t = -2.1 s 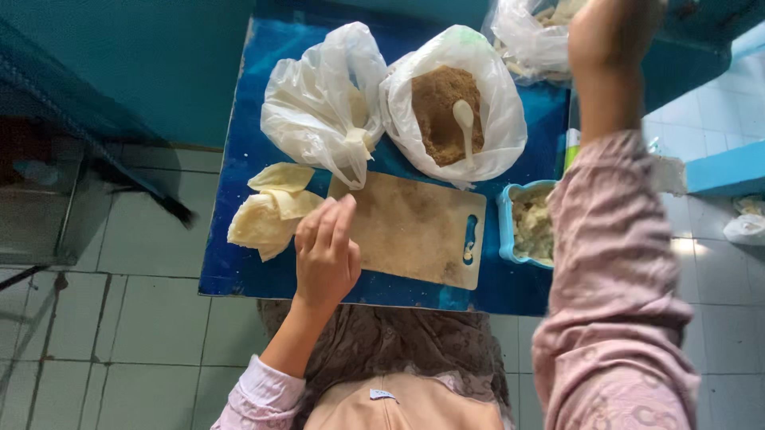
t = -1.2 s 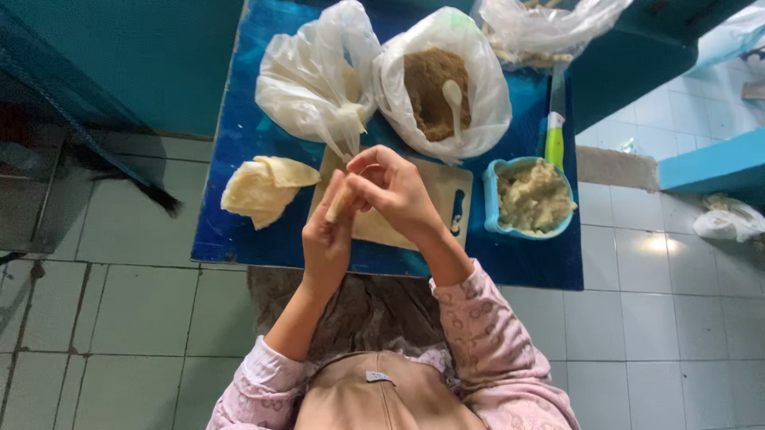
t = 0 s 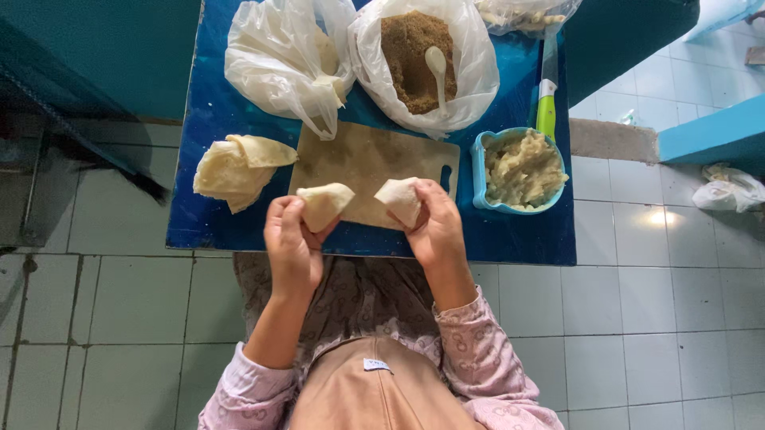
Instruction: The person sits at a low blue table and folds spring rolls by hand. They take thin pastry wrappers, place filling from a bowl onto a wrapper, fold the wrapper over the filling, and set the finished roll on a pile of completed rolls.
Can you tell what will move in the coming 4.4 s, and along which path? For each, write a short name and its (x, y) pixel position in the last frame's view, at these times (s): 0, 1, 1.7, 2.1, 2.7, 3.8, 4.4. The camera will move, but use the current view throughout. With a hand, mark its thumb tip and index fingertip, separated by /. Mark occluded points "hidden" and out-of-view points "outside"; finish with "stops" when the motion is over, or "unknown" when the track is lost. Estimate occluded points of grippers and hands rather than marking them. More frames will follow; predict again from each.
thin triangular pastry wrapper: (398, 199) (375, 188) (375, 188) (371, 189) (366, 187) (373, 184) (373, 184)
thin triangular pastry wrapper: (324, 203) (327, 143) stops
left hand: (296, 201)/(302, 200) (349, 196)/(330, 178) (357, 194)/(348, 188) (355, 185)/(343, 163) (352, 182)/(336, 176) (356, 182)/(347, 177) (352, 179)/(349, 176)
right hand: (422, 184)/(414, 184) (516, 223)/(521, 203) (510, 219)/(519, 204) (392, 197)/(371, 169) (393, 188)/(368, 158) (441, 100)/(463, 62) (462, 74)/(489, 36)

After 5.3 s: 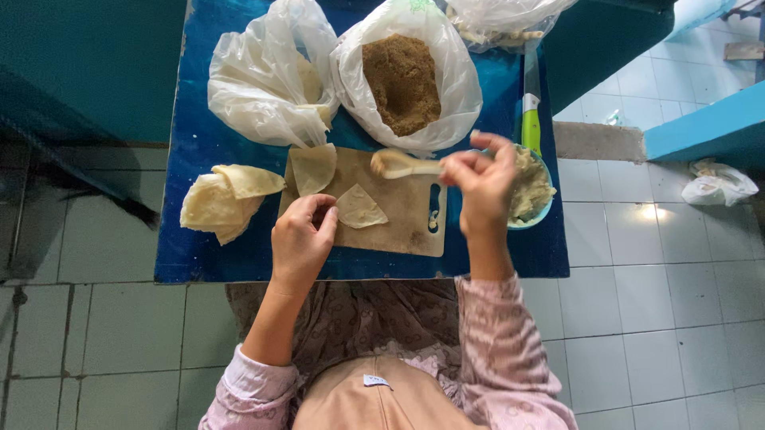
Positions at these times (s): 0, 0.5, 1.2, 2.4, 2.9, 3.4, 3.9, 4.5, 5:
small white plastic spoon: (404, 166) (371, 214) (419, 102) (416, 109) stops
thin triangular pastry wrapper: (360, 208) (356, 206) (363, 209) (353, 206) (356, 204) (356, 201) (358, 201) (354, 197) (352, 194)
left hand: (335, 208)/(332, 202) (337, 209)/(331, 194) (345, 210)/(339, 185) (349, 209)/(341, 196) (347, 216)/(351, 207) (343, 229)/(350, 212) (354, 204)/(345, 197) (350, 213)/(345, 205) (349, 203)/(338, 199)
right hand: (450, 159)/(475, 137) (399, 229)/(416, 217) (433, 121)/(445, 95) (369, 199)/(367, 142) (367, 214)/(356, 163) (364, 212)/(387, 160) (359, 209)/(385, 148) (358, 214)/(362, 160) (357, 211)/(358, 165)

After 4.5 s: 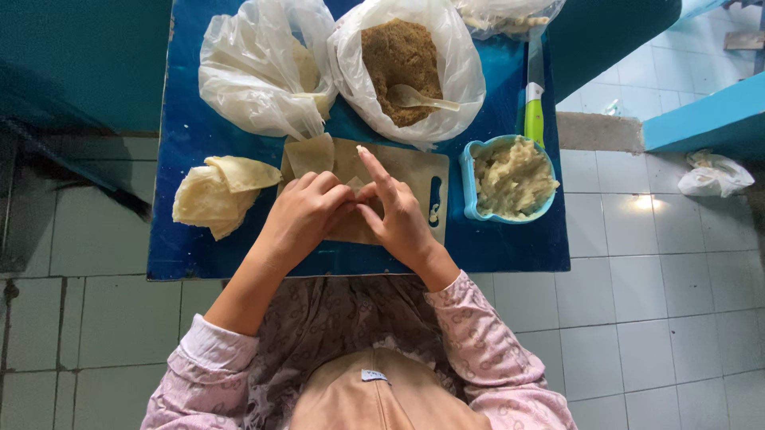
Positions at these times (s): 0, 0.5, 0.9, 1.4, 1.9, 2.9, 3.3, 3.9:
thin triangular pastry wrapper: (355, 191) (353, 187) (353, 188) (354, 187) (359, 191) (380, 125) hidden hidden
left hand: (351, 208)/(346, 200) (349, 197)/(337, 193) (343, 215)/(352, 194) (341, 209)/(351, 189) (347, 214)/(355, 180) (320, 185)/(308, 161) (303, 176)/(297, 155) (295, 174)/(289, 159)
right hand: (359, 208)/(363, 153) (358, 205)/(359, 157) (359, 204)/(358, 161) (362, 201)/(362, 158) (363, 197)/(368, 154) (394, 133)/(410, 90) outside (314, 160)/(332, 89)

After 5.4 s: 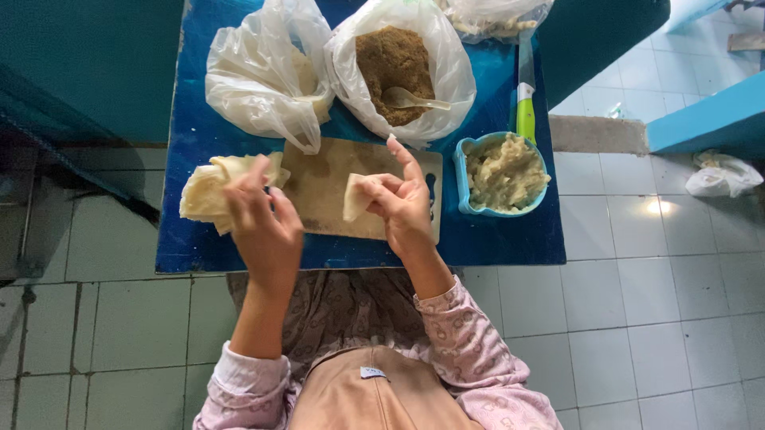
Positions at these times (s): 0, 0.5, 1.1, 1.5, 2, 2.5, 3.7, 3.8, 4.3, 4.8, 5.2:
small white plastic spoon: (412, 100) (412, 100) (412, 100) (412, 100) (412, 100) (412, 100) (420, 108) (414, 134) (370, 211) (386, 160) (399, 100)
thin triangular pastry wrapper: (356, 197) (375, 208) (361, 212) stops
left hand: (282, 189)/(266, 160) (363, 220)/(346, 206) (347, 217)/(340, 188) (338, 215)/(323, 186) (337, 214)/(323, 199) (337, 213)/(325, 209) (331, 208)/(328, 204) (330, 209)/(326, 205) (333, 214)/(327, 213) (344, 216)/(341, 212) (342, 215)/(338, 205)
right hand: (369, 182)/(394, 141) (449, 214)/(454, 184) (497, 218)/(502, 211) (397, 218)/(367, 199) (395, 201)/(366, 177) (428, 144)/(417, 107) (457, 106)/(492, 68) (453, 131)/(485, 92) (399, 229)/(420, 192) (412, 189)/(426, 171) (379, 216)/(394, 150)

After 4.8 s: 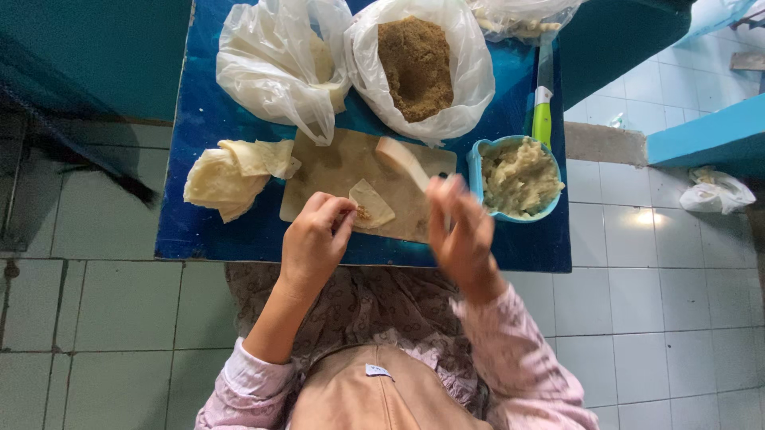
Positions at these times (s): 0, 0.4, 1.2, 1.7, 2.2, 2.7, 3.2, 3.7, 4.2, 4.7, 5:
small white plastic spoon: (404, 160) (423, 101) stops
thin triangular pastry wrapper: (371, 205) (369, 206) (362, 200) (367, 206) (362, 202) (362, 200) (366, 197) (362, 195) stops
left hand: (354, 213)/(351, 209) (351, 212)/(348, 201) (356, 211)/(346, 201) (356, 210)/(352, 208) (356, 211)/(352, 195) (351, 220)/(357, 208) (360, 211)/(357, 205) (354, 218)/(352, 207) (360, 204)/(349, 200) (344, 215)/(350, 195) (357, 229)/(350, 194)
right hand: (428, 192)/(447, 175) (389, 215)/(411, 150) (364, 204)/(386, 143) (379, 220)/(394, 165) (370, 213)/(385, 157) (373, 228)/(376, 183) (373, 210)/(401, 150) (366, 215)/(379, 159) (368, 208)/(381, 150) (370, 203)/(372, 168) (370, 205)/(374, 170)

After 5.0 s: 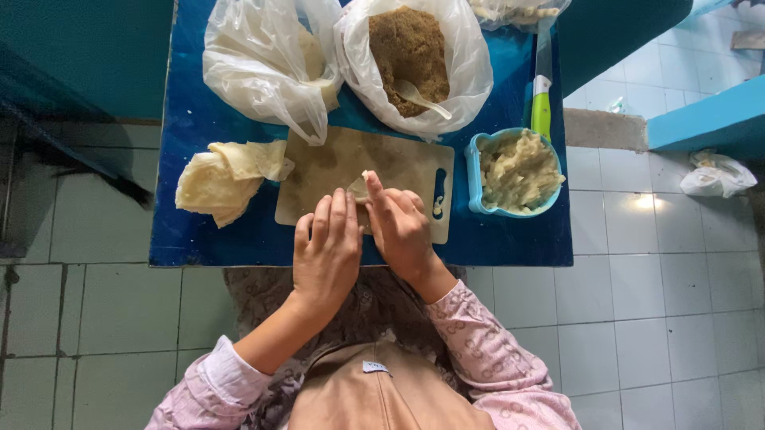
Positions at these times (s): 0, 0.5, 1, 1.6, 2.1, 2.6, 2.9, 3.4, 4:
thin triangular pastry wrapper: (359, 192) (362, 189) (357, 176) hidden hidden hidden hidden hidden hidden
thin triangular pastry wrapper: (265, 160) (265, 160) (268, 158) (271, 156) (298, 186) (379, 209) (361, 187) (366, 198) (363, 204)
left hand: (355, 230)/(347, 195) (355, 218)/(350, 168) (300, 176)/(285, 139) (266, 157)/(250, 144) (284, 167)/(290, 157) (356, 180)/(355, 169) (384, 204)/(384, 193) (346, 203)/(333, 188) (348, 209)/(334, 187)
right hand: (368, 206)/(371, 172) (380, 211)/(378, 167) (368, 192)/(373, 141) unknown

